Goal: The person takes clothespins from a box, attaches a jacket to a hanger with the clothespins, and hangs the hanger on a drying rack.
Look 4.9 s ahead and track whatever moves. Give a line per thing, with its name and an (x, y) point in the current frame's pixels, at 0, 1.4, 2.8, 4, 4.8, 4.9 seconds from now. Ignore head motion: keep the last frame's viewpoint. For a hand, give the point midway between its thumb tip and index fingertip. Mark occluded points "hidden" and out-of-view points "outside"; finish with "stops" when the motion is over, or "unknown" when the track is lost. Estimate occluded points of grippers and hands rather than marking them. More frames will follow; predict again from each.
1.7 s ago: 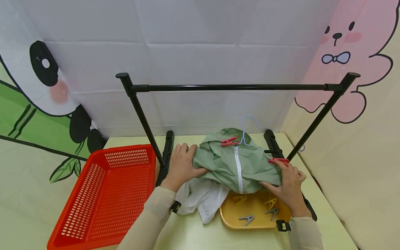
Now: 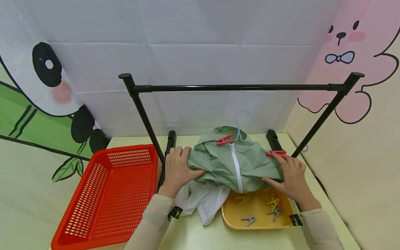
green and white jacket clipped to a blue hanger: (233, 161) (228, 159) (223, 158) (221, 170) stops
left hand: (193, 160) (185, 158) (180, 159) (179, 161) (175, 159) (175, 159)
right hand: (263, 167) (282, 155) (306, 140) (312, 135) (310, 131) (309, 131)

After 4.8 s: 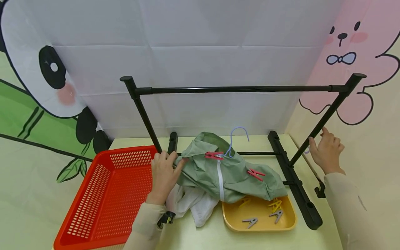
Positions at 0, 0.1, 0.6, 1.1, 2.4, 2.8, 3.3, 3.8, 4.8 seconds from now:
green and white jacket clipped to a blue hanger: (221, 174) (221, 174) (221, 174) (221, 172) (215, 159) (212, 155) (209, 148) (207, 145) (205, 143)
left hand: (176, 160) (176, 160) (175, 163) (176, 162) (164, 155) (160, 153) (154, 148) (150, 146) (151, 143)

